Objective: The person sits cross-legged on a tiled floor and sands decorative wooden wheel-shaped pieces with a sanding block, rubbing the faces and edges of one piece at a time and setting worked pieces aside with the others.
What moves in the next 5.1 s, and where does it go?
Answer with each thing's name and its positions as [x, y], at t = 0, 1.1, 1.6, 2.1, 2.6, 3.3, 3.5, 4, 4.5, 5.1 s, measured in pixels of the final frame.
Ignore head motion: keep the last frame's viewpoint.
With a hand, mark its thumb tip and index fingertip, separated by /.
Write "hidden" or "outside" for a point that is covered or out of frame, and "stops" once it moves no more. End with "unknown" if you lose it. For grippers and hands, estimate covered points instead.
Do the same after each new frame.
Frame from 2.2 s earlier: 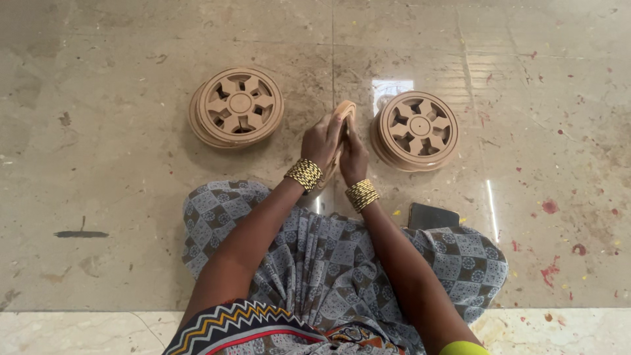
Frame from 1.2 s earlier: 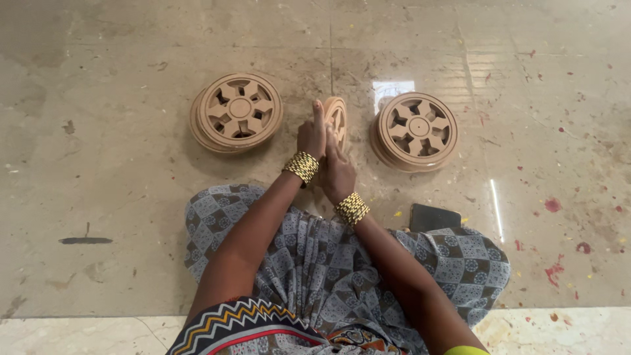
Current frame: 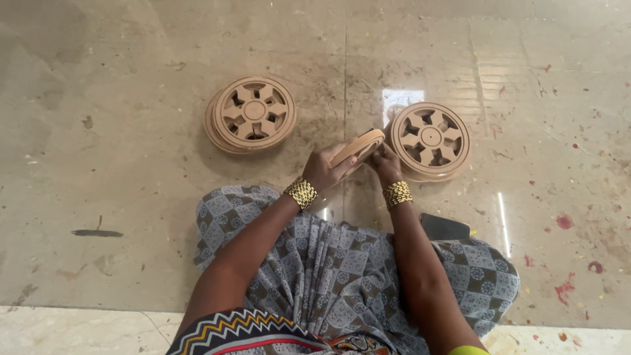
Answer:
carved wooden wheel: [351, 156] [340, 146] [342, 144] [359, 154] [328, 148] [335, 150] [335, 150] [342, 145] [335, 145] [332, 145]
dark gray sanding pad: [373, 148] [344, 136] [372, 133] [398, 130] [337, 153] hidden hidden hidden [355, 146] [331, 158]
left hand: [354, 158]/[350, 140] [337, 117]/[337, 118] [336, 112]/[330, 105] [375, 146]/[373, 129] [332, 119]/[327, 103] [339, 119]/[341, 110] [343, 125]/[340, 112] [356, 123]/[351, 109] [345, 109]/[338, 95] [336, 110]/[332, 97]
right hand: [377, 146]/[372, 137] [336, 158]/[345, 138] [345, 166]/[340, 168] [414, 138]/[410, 128] [335, 159]/[337, 147] [345, 136]/[349, 122] [348, 132]/[354, 118] [332, 172]/[326, 176] [362, 149]/[357, 152] [333, 169]/[334, 155]

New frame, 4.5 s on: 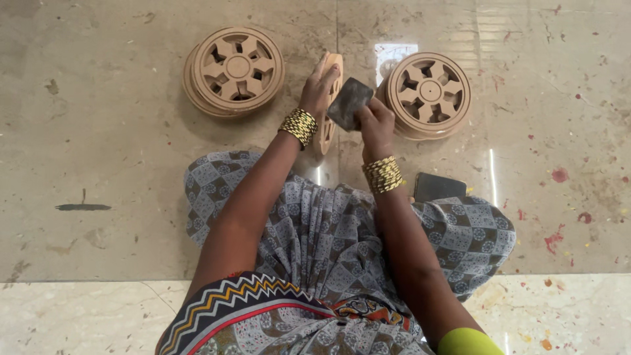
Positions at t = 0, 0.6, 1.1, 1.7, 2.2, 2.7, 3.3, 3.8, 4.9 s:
carved wooden wheel: [328, 104] [325, 104] [327, 101] [332, 109] [333, 110] [335, 117] [335, 112] [341, 115] [333, 109]
dark gray sanding pad: [350, 104] [325, 119] [326, 120] [340, 118] [341, 119] [353, 109] [341, 104] [363, 106] [336, 91]
left hand: [339, 63]/[330, 47] [329, 64]/[324, 50] [330, 65]/[325, 51] [331, 77]/[325, 61] [332, 81]/[327, 67] [341, 89]/[341, 72] [337, 84]/[335, 66] [352, 104]/[350, 73] [326, 75]/[331, 69]
right hand: [357, 107]/[352, 110] [327, 130]/[327, 115] [330, 129]/[328, 115] [335, 120]/[339, 100] [337, 117]/[339, 104] [348, 108]/[346, 100] [342, 116]/[351, 85] [357, 104]/[355, 100] [336, 107]/[341, 84]

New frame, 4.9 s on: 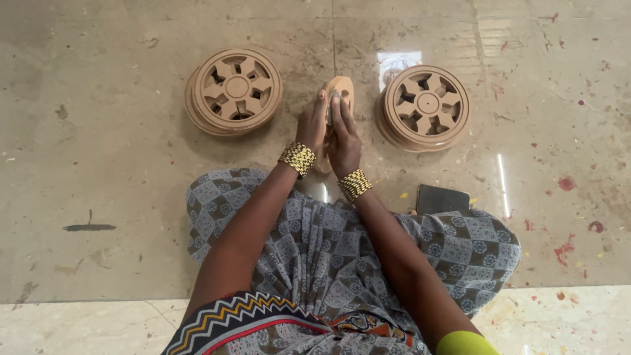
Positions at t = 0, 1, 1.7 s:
dark gray sanding pad: [334, 106] [327, 141] [350, 132]
right hand: [335, 122]/[338, 100] [326, 166]/[333, 137] [341, 132]/[339, 124]

